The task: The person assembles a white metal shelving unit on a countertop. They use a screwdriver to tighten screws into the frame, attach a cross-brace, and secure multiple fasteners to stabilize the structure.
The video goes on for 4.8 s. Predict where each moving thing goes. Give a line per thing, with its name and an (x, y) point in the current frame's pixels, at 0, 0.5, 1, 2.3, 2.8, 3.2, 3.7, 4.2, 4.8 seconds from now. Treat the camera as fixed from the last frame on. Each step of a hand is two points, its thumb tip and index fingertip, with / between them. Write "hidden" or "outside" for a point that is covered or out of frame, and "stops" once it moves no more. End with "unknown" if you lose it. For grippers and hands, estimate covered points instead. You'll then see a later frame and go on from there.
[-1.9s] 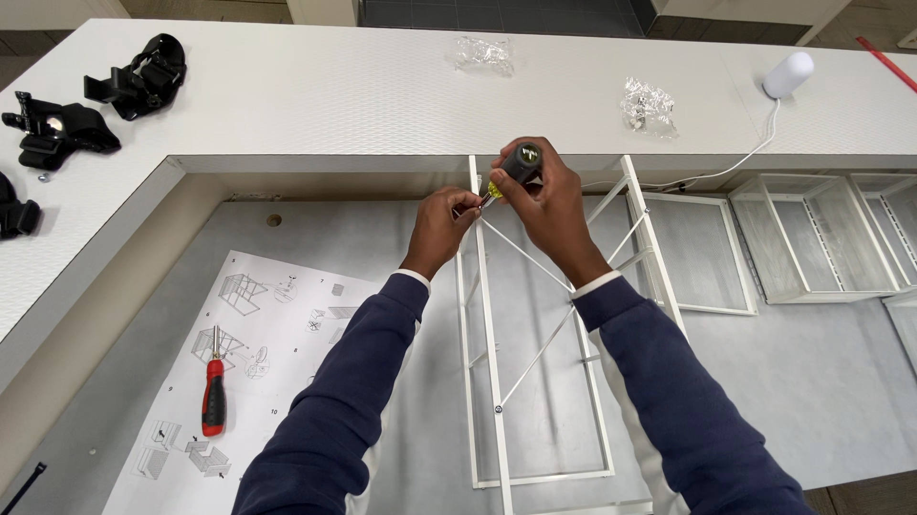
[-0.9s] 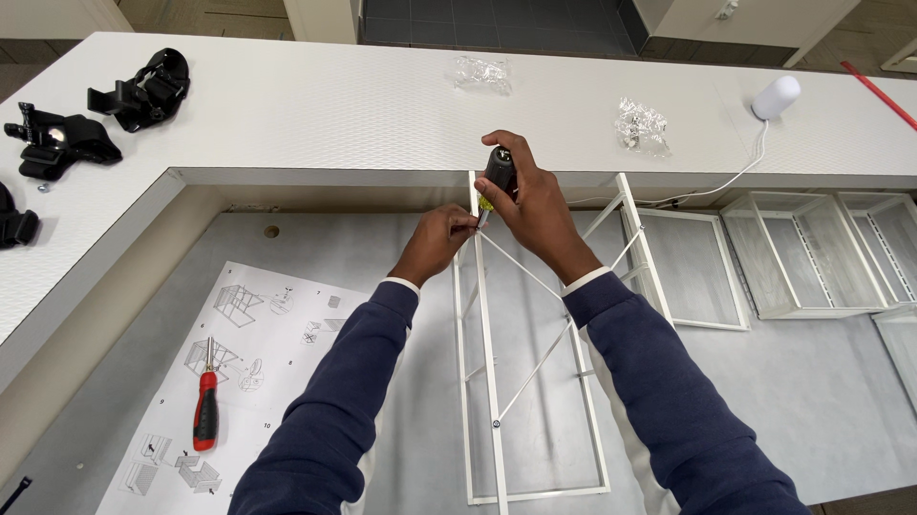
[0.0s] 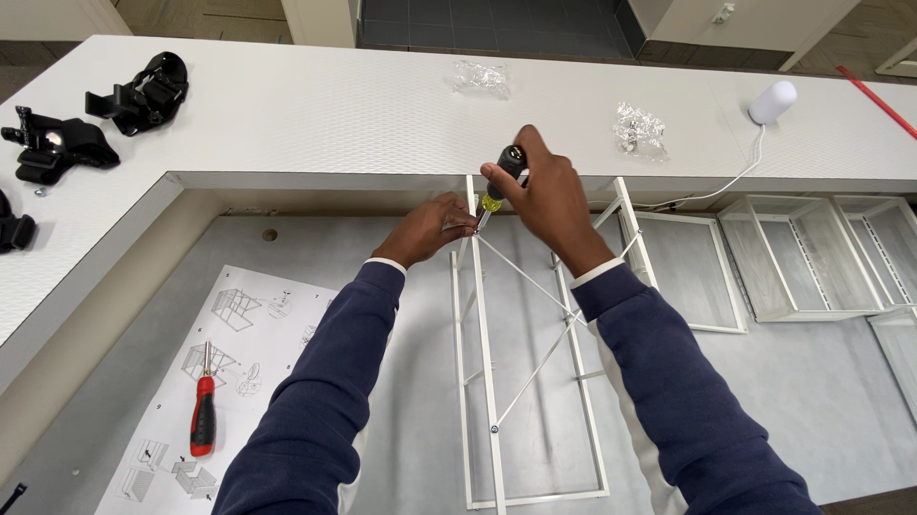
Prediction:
black and yellow screwdriver: (500, 182) (493, 192) (494, 194) (494, 203) (484, 196) (490, 198) (482, 194) (482, 196) (479, 204)
right hand: (483, 168)/(514, 157) (481, 176)/(507, 172) (484, 164)/(511, 172) (491, 170)/(496, 171) (485, 180)/(476, 163) (489, 176)/(501, 169) (481, 187)/(476, 164) (484, 189)/(477, 163) (484, 202)/(466, 170)

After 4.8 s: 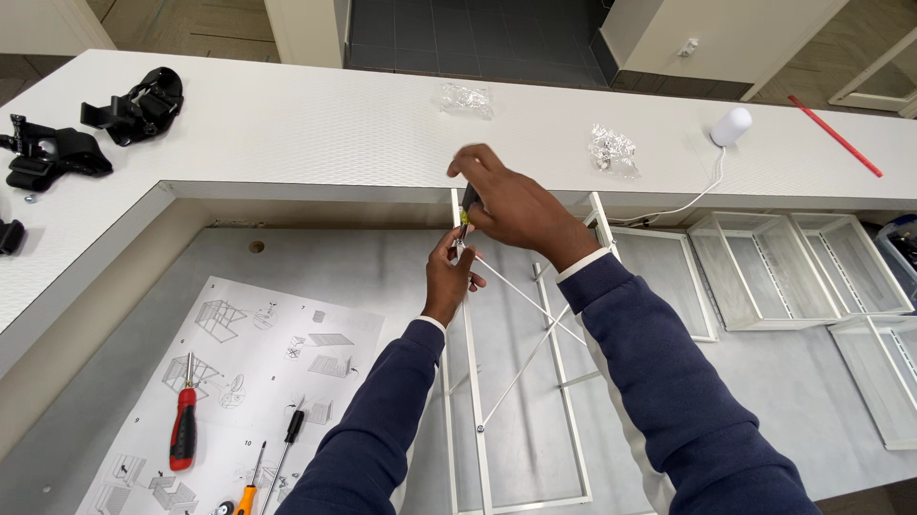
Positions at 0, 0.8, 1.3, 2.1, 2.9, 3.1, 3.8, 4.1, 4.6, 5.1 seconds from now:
right hand: (472, 207)/(456, 178) (464, 201)/(465, 170) (465, 198)/(461, 167) (465, 184)/(461, 170) (461, 189)/(460, 175) (458, 186)/(478, 186) (467, 185)/(481, 181) (465, 185)/(480, 182) (469, 186)/(481, 187) (476, 196)/(479, 176)

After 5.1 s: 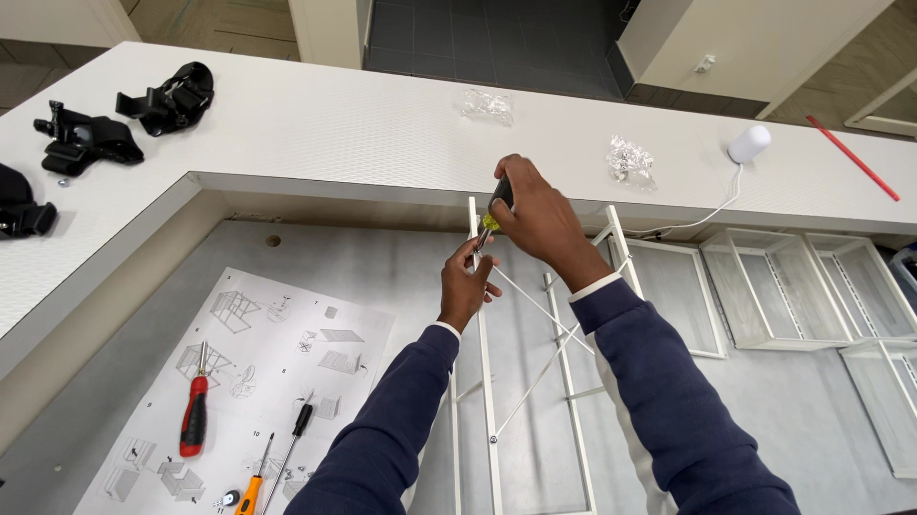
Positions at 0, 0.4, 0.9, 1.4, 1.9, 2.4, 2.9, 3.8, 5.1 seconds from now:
black and yellow screwdriver: (496, 210) (492, 216) (490, 212) (496, 221) (494, 215) (489, 219) (482, 215) (524, 281) (513, 426)
left hand: (488, 258)/(489, 237) (488, 258)/(491, 238) (488, 257)/(491, 237) (488, 257)/(489, 235) (488, 259)/(490, 236) (486, 258)/(488, 237) (488, 259)/(489, 239) (488, 278)/(470, 239) (480, 448)/(500, 423)
right hand: (497, 202)/(501, 182) (483, 199)/(487, 182) (495, 206)/(486, 184) (491, 199)/(503, 193) (493, 205)/(493, 185) (486, 215)/(491, 197) (472, 204)/(489, 194) (525, 268)/(548, 251) (519, 427)/(510, 391)

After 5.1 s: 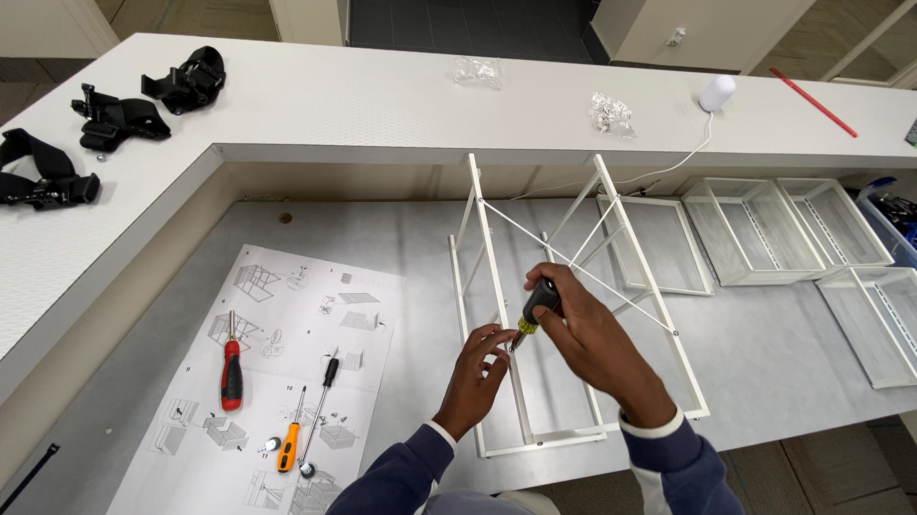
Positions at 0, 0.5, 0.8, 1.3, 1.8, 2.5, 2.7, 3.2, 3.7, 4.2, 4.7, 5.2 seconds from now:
black and yellow screwdriver: (534, 310) (541, 317) (547, 319) (539, 321) (547, 324) (549, 322) (549, 318) (545, 321) (540, 323) (539, 321) (548, 322) (564, 316)
right hand: (540, 310)/(530, 283) (549, 305)/(533, 288) (543, 291)/(551, 291) (532, 315)/(533, 296) (556, 320)/(538, 302) (552, 301)/(547, 294) (559, 311)/(547, 286) (537, 312)/(548, 300) (536, 332)/(536, 299) (532, 309)/(520, 296) (539, 318)/(524, 289) (546, 320)/(551, 291)

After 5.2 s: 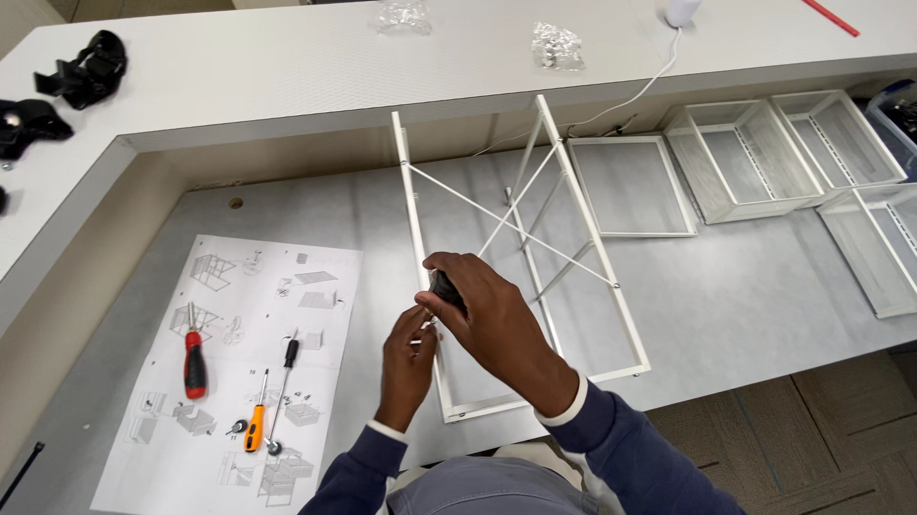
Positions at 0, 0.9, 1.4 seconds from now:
black and yellow screwdriver: (444, 292) (701, 259) (696, 262)
left hand: (429, 330)/(436, 302) (587, 321)/(609, 274) (584, 321)/(609, 277)
right hand: (423, 298)/(428, 266) (704, 249)/(709, 238) (692, 253)/(697, 243)

